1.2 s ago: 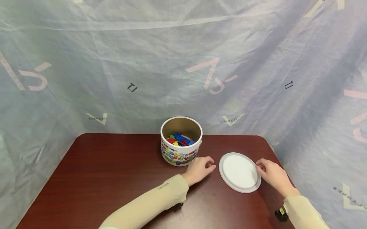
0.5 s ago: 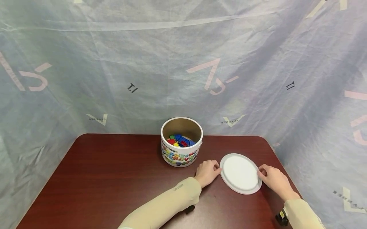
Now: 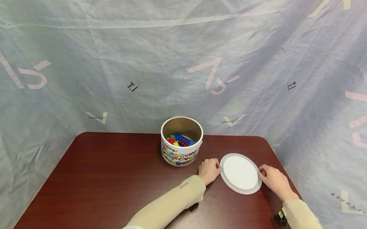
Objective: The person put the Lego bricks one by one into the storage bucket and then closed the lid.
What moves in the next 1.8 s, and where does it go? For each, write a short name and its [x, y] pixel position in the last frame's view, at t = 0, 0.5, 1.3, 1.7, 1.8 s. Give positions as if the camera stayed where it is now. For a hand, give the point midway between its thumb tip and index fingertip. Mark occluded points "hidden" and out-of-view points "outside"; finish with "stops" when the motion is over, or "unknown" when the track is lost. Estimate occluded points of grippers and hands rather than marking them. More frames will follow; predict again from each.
round white bucket lid: [240, 174] [238, 173] [236, 167] [238, 164] [237, 162]
left hand: [220, 169] [219, 169] [217, 166] [216, 162] [215, 160]
right hand: [260, 174] [259, 173] [259, 164] [260, 159] [260, 157]

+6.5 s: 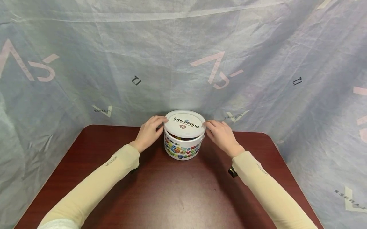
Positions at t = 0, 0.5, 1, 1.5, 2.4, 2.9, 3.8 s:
right hand: [205, 127] [205, 129] [204, 125] [200, 127] [199, 127] [198, 124] [198, 122]

